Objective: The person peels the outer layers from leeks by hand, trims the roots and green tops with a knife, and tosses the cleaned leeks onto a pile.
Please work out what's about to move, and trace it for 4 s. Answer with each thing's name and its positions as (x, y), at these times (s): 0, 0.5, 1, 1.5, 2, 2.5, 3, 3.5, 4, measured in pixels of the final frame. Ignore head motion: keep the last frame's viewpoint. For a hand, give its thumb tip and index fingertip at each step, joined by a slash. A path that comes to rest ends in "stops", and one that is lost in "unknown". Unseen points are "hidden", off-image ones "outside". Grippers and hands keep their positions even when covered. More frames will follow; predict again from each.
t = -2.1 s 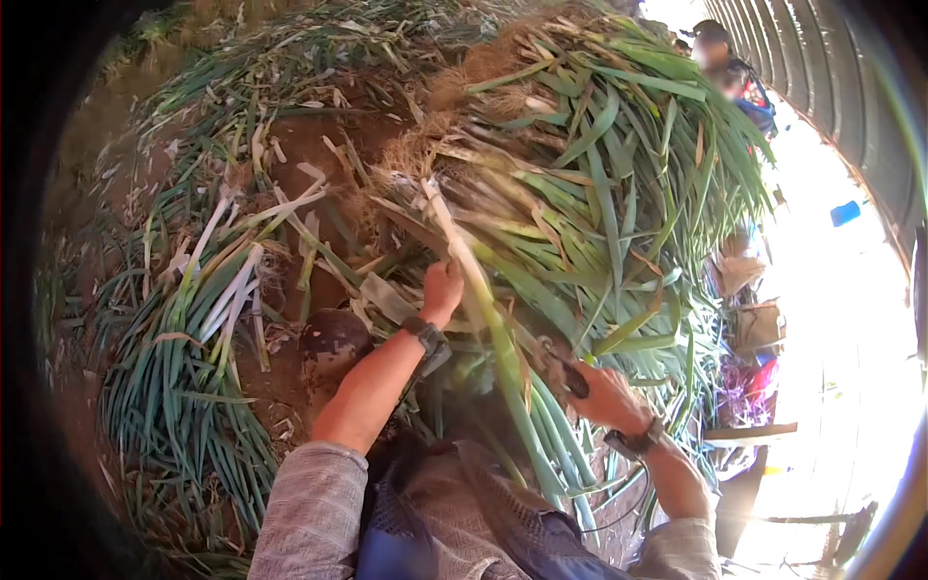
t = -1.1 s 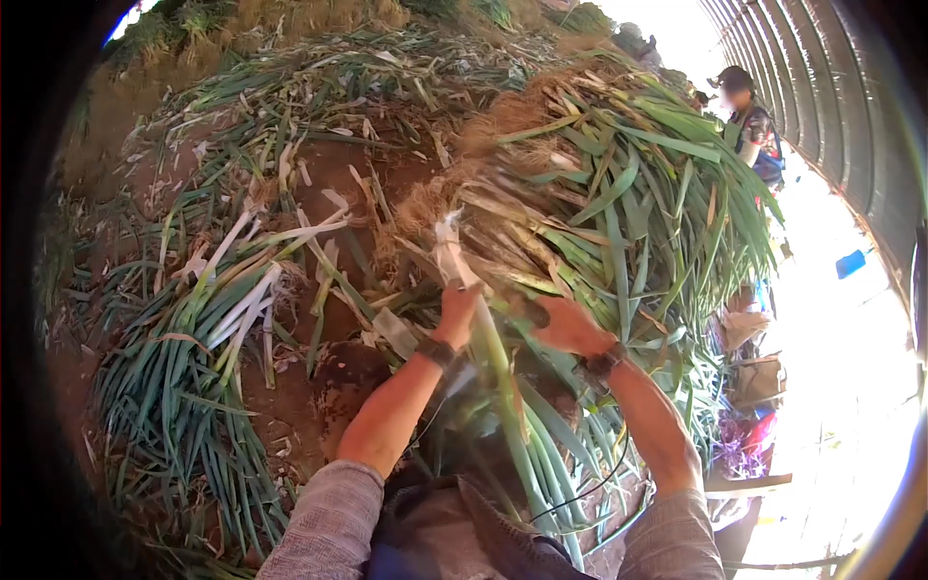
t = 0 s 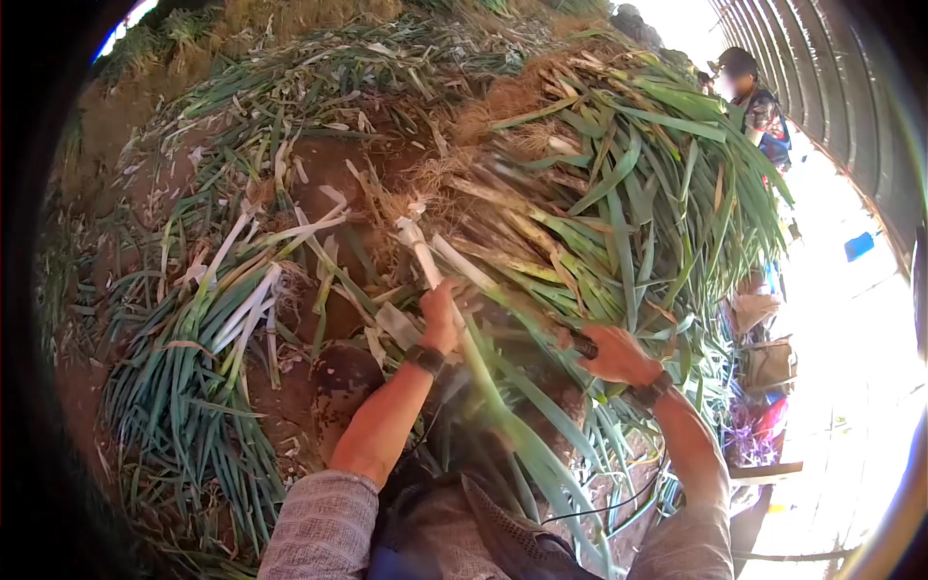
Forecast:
black-handled trimming tool: (563, 338) (512, 300) (501, 287) (575, 336) (605, 371) (582, 394) (561, 350) (508, 289) (507, 351)
bunch of thick leeks: (486, 384) (489, 372) (489, 363) (495, 372) (508, 369) (497, 362) (507, 363) (498, 352) (493, 369)
left hand: (453, 273)/(462, 274) (443, 274)/(442, 274) (446, 271)/(448, 271) (454, 270)/(455, 269) (474, 257)/(473, 267) (449, 256)/(461, 260) (458, 257)/(471, 262) (457, 258)/(463, 262) (453, 270)/(455, 271)
right hand: (584, 356)/(582, 339) (528, 317)/(534, 302) (517, 297)/(522, 283) (591, 355)/(593, 333) (616, 401)/(614, 375) (606, 410)/(603, 391) (578, 373)/(578, 355) (522, 314)/(505, 261) (523, 373)/(522, 347)

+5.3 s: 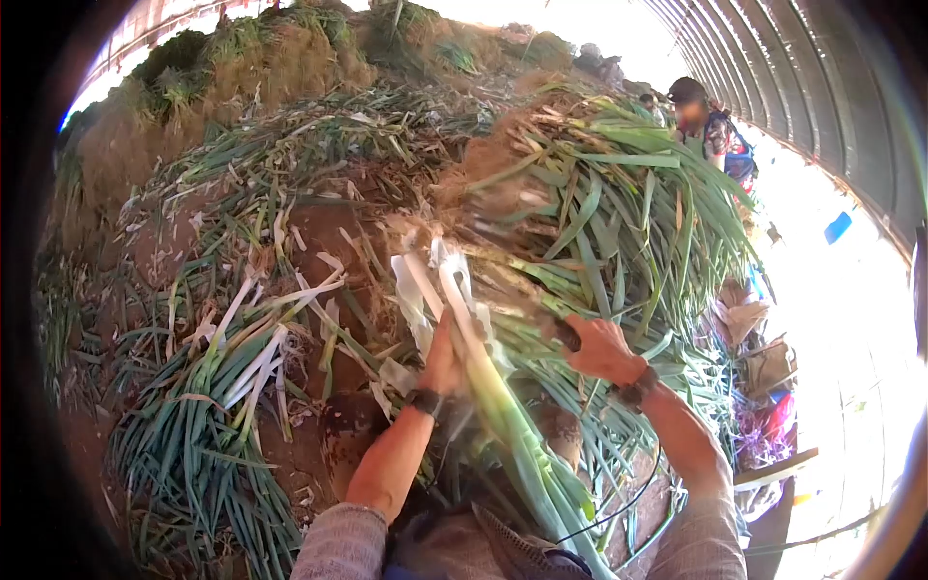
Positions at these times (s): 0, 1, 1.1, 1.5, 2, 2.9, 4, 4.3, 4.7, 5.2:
black-handled trimming tool: (551, 325) (554, 428) (562, 438) (597, 390) (571, 356) (549, 417) (505, 383) (517, 367) (520, 354) (510, 315)
bunch of thick leeks: (496, 399) (486, 417) (466, 405) (279, 247) (191, 356) (213, 380) stops
thin leek: hidden hidden hidden hidden hidden (479, 402) (442, 344) (455, 349) (457, 315) (464, 309)
left hand: (451, 303)/(471, 309) (457, 354)/(463, 355) (420, 328)/(427, 334) (183, 135)/(193, 142) (213, 302)/(201, 310) (462, 396)/(465, 398) (388, 306)/(426, 297) (444, 301)/(452, 304) (447, 254)/(458, 273) (448, 262)/(466, 293)
right hand: (569, 344)/(564, 328) (578, 445)/(566, 417) (585, 459)/(572, 429) (612, 411)/(616, 400) (596, 373)/(598, 364) (574, 423)/(574, 416) (518, 397)/(517, 377) (527, 386)/(526, 362) (532, 372)/(534, 353) (519, 344)/(527, 323)

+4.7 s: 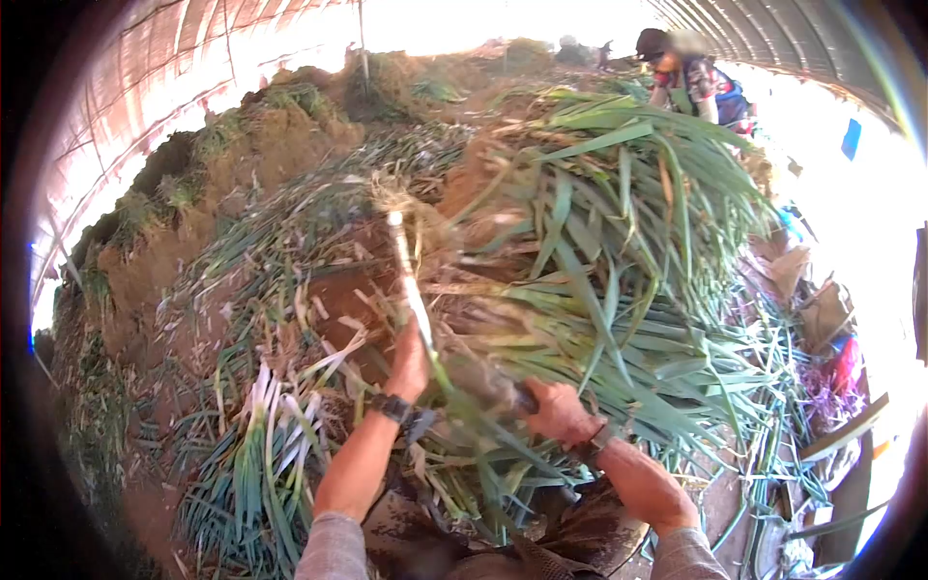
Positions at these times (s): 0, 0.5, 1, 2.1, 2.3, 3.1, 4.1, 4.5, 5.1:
black-handled trimming tool: (505, 389) (487, 351) (489, 353) (595, 380) (612, 373) (663, 316) (585, 369) (592, 373) (599, 409)
thin leek: (435, 362) (439, 355) (444, 377) (224, 372) hidden hidden hidden hidden hidden
long leek with roots: hidden hidden hidden hidden (527, 340) (532, 328) (523, 346) (525, 357) (522, 372)
left hand: (410, 307)/(428, 321) (413, 314)/(439, 339) (415, 332)/(444, 356) (228, 361)/(216, 357) (349, 344)/(337, 330) (569, 322)/(553, 311) (483, 314)/(467, 320) (499, 324)/(482, 332) (491, 343)/(505, 346)
right hand: (520, 405)/(521, 384) (501, 380)/(507, 356) (502, 378)/(508, 355) (611, 402)/(616, 389) (630, 400)/(635, 388) (673, 348)/(680, 324) (606, 383)/(606, 365) (615, 383)/(615, 366) (616, 418)/(619, 406)

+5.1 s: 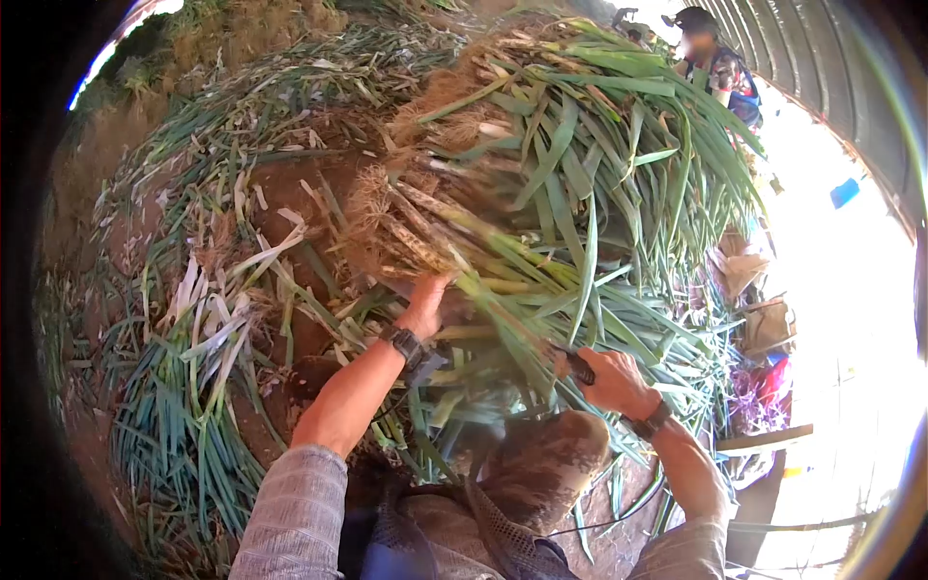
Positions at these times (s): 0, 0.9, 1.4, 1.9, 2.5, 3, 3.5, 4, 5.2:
black-handled trimming tool: (561, 358) (545, 345) (548, 352) (522, 348) (491, 334) (457, 322) (459, 339) (469, 341) (460, 290)
long leek with roots: (486, 302) (472, 295) (474, 320) (477, 317) (450, 319) (447, 343) (431, 345) (428, 350) (453, 401)
left hand: (453, 261)/(467, 268) (431, 254)/(453, 259) (473, 308)/(481, 313) (409, 259)/(415, 264) (386, 269)/(409, 265) (387, 290)/(408, 288) (374, 289)/(388, 295) (364, 279)/(381, 283) (444, 392)/(453, 386)
right hand: (579, 372)/(582, 360) (569, 358)/(568, 343) (569, 370)/(567, 349) (543, 366)/(540, 349) (502, 354)/(495, 326) (475, 343)/(475, 319) (474, 354)/(466, 322) (483, 357)/(481, 337) (449, 316)/(448, 296)

